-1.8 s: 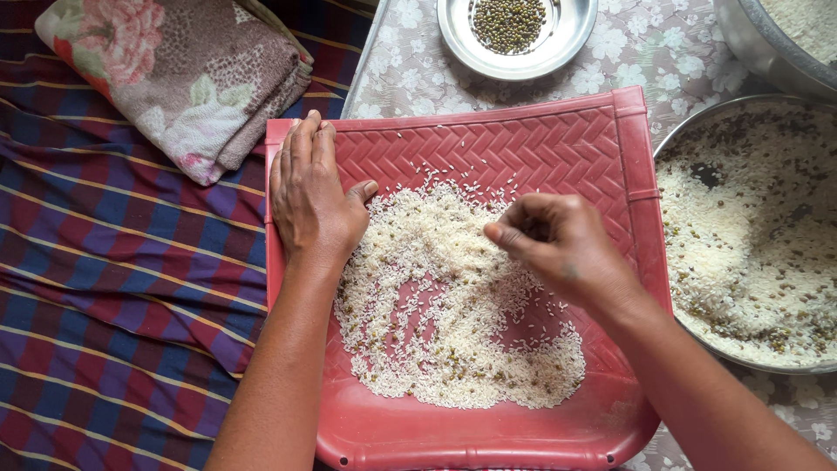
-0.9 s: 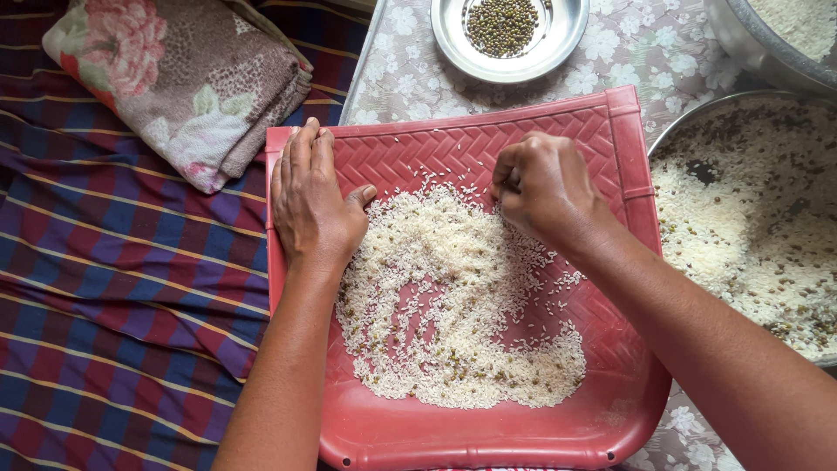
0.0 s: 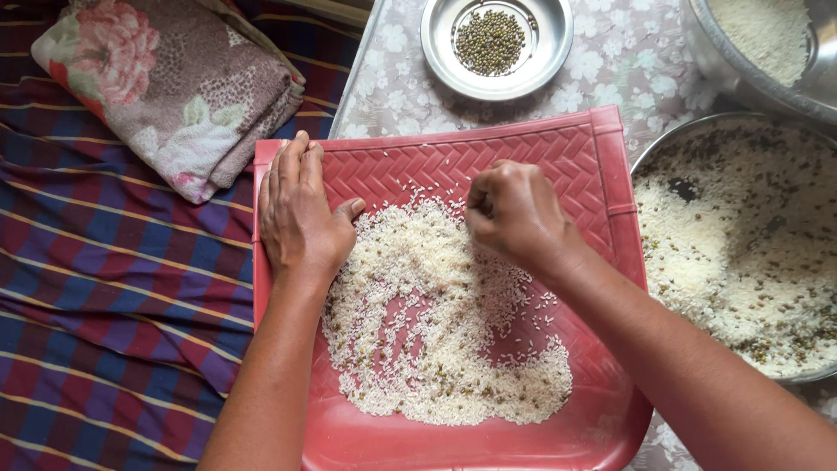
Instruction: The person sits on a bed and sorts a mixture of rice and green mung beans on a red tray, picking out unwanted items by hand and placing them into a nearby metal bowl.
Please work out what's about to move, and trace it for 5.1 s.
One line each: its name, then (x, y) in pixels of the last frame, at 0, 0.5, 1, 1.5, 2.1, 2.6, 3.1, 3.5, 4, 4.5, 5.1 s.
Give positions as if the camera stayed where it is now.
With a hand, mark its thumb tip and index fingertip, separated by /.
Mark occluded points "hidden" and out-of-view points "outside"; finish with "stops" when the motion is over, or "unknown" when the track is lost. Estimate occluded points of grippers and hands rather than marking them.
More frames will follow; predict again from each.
small handful of green mung beans: hidden hidden hidden (504, 170) (519, 162) hidden hidden hidden hidden hidden hidden
left hand: (360, 205)/(311, 144) (366, 204)/(318, 139) (371, 203)/(322, 142) (372, 201)/(319, 142) (375, 199)/(325, 140) (376, 198)/(323, 137) (370, 198)/(319, 139) (367, 200)/(317, 139) (376, 198)/(326, 136) stops
right hand: (486, 200)/(480, 212) (460, 208)/(458, 206) (468, 216)/(467, 213) (480, 191)/(479, 181) (493, 179)/(489, 173) (507, 161)/(498, 173) (497, 72)/(488, 54) (465, 274)/(421, 269) (495, 258)/(465, 243) (459, 274)/(448, 274) (472, 266)/(443, 262)

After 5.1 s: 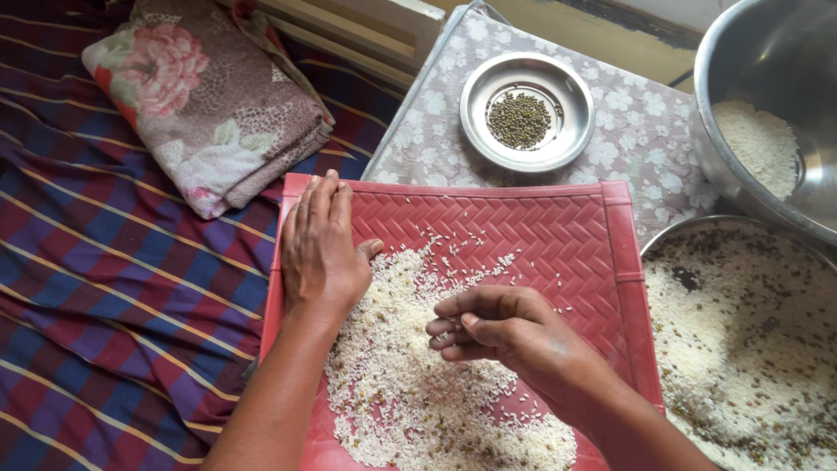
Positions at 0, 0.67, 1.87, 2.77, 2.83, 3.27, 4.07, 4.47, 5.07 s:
right hand: (470, 322)/(441, 314) (471, 326)/(453, 302) (440, 339)/(441, 333) (454, 372)/(457, 354) (453, 369)/(457, 353) (445, 354)/(477, 361) (461, 356)/(448, 352) (449, 367)/(443, 367) (450, 342)/(432, 320)

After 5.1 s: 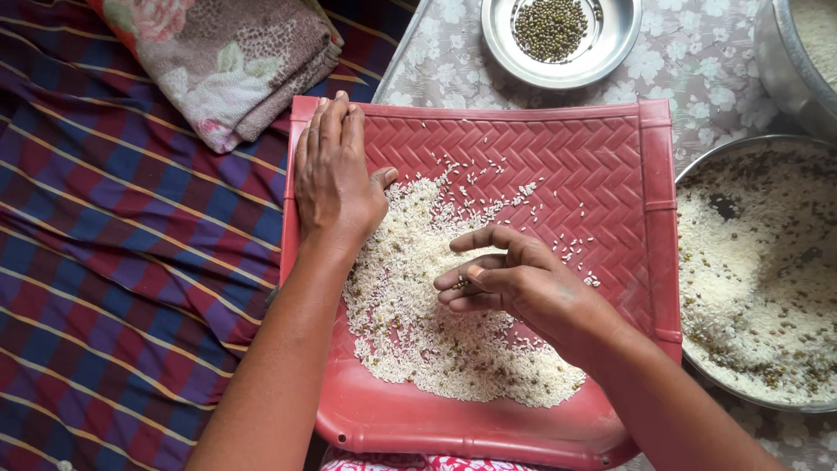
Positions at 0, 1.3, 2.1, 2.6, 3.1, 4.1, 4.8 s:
small handful of green mung beans: (463, 279) hidden hidden (518, 249) (493, 261) (460, 265) hidden
right hand: (474, 271)/(456, 249) (443, 280)/(460, 276) (462, 353)/(460, 347) (470, 249)/(498, 262) (462, 275)/(461, 268) (457, 273)/(440, 267) (450, 266)/(441, 260)

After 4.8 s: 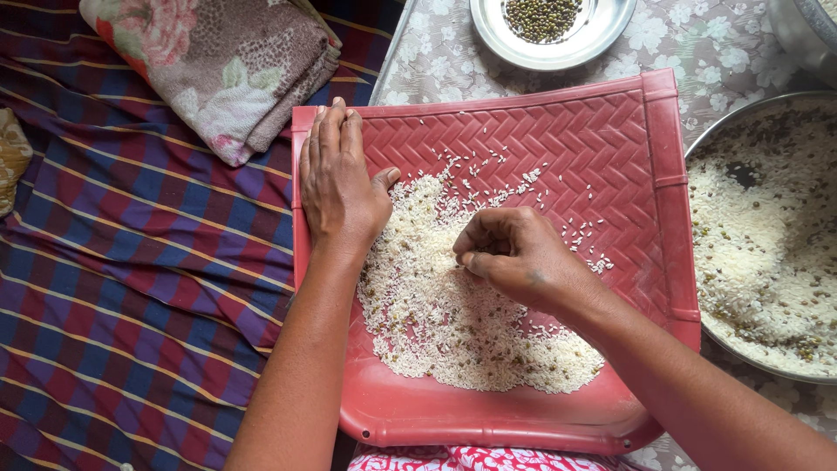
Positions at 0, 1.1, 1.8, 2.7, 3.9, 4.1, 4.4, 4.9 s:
small handful of green mung beans: hidden hidden hidden (439, 181) (442, 203) hidden hidden hidden
right hand: (460, 259)/(452, 254) (440, 276)/(432, 272) (434, 244)/(434, 242) (446, 185)/(427, 184) (434, 186)/(421, 193) (419, 203)/(403, 195) (428, 205)/(418, 204) (421, 208)/(416, 204)

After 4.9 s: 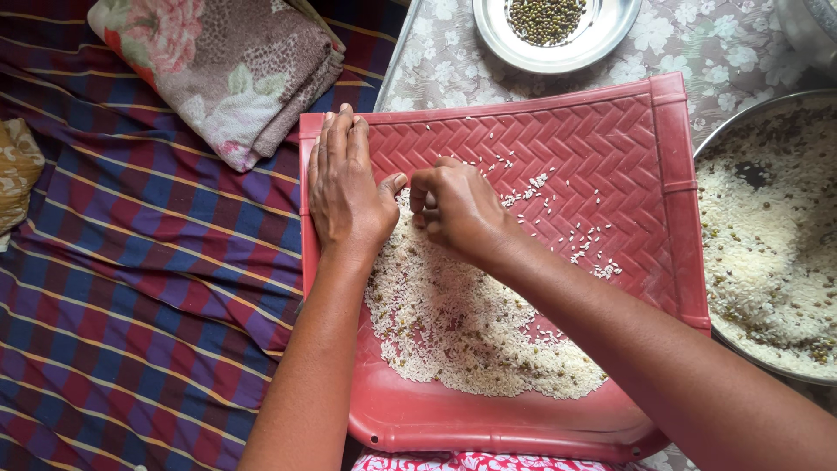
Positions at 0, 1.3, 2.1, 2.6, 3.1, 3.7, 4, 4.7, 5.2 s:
small handful of green mung beans: hidden (480, 195) hidden hidden hidden (520, 214) (513, 221) (536, 193) (539, 192)
right hand: (428, 214)/(424, 210) (461, 212)/(458, 206) (456, 224)/(441, 212) (448, 227)/(450, 211) (458, 220)/(454, 215) (509, 229)/(502, 226) (506, 243)/(496, 233) (503, 206)/(513, 207) (499, 211)/(515, 216)

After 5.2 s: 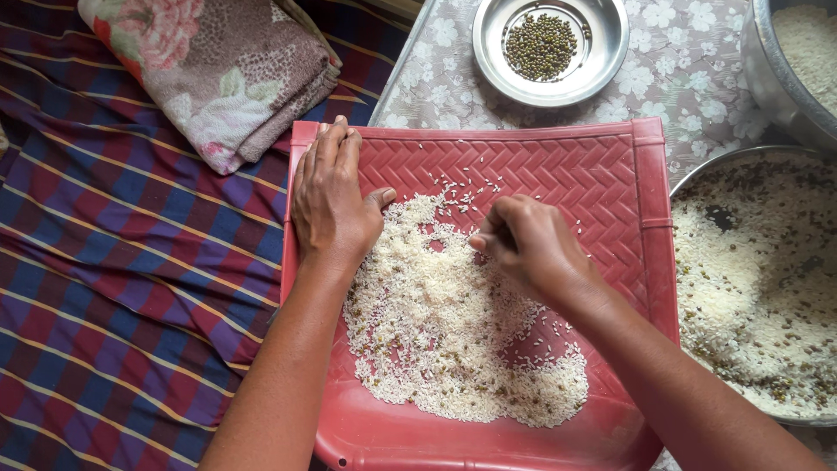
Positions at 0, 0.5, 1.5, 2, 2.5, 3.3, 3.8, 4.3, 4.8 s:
small handful of green mung beans: (518, 216) (521, 215) (489, 205) (498, 188) (489, 188) (464, 195) (482, 195) hidden hidden
right hand: (479, 231)/(494, 237) (487, 217)/(496, 225) (482, 207)/(476, 213) (469, 204)/(482, 201) (466, 205)/(470, 203) (450, 199)/(447, 200) (456, 210)/(460, 207) (464, 208)/(447, 208) (461, 207)/(443, 211)

